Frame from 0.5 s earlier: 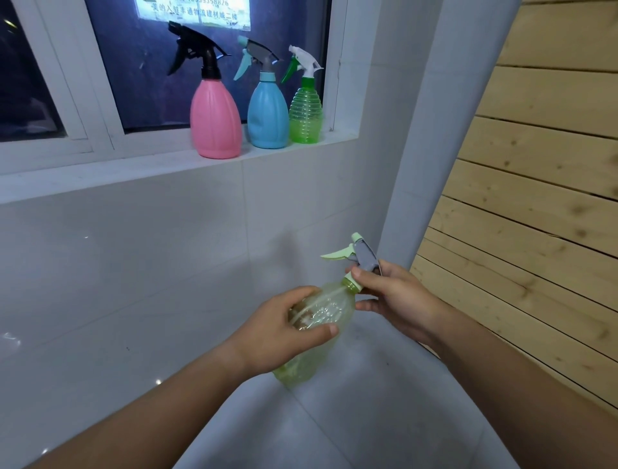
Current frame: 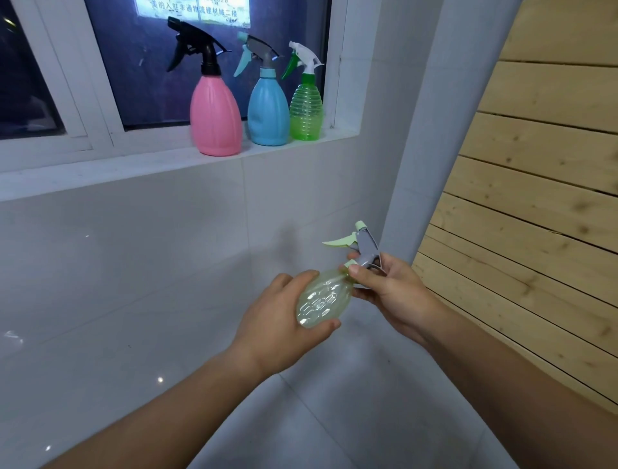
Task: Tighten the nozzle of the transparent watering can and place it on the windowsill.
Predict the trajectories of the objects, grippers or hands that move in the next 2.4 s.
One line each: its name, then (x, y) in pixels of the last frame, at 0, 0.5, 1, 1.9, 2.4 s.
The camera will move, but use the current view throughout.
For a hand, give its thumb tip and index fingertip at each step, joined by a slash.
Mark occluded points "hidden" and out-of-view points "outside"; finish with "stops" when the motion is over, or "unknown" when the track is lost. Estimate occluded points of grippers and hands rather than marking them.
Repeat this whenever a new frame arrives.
transparent yellow-green spray bottle: (323, 301) (329, 309) (326, 302) (141, 87) (125, 93)
left hand: (340, 321)/(320, 270) (339, 317)/(334, 311) (344, 317)/(324, 302) (145, 106)/(133, 91) (130, 105)/(108, 89)
right hand: (347, 266)/(345, 256) (353, 261)/(341, 259) (349, 262)/(342, 256) (170, 116)/(168, 98) (150, 118)/(147, 100)

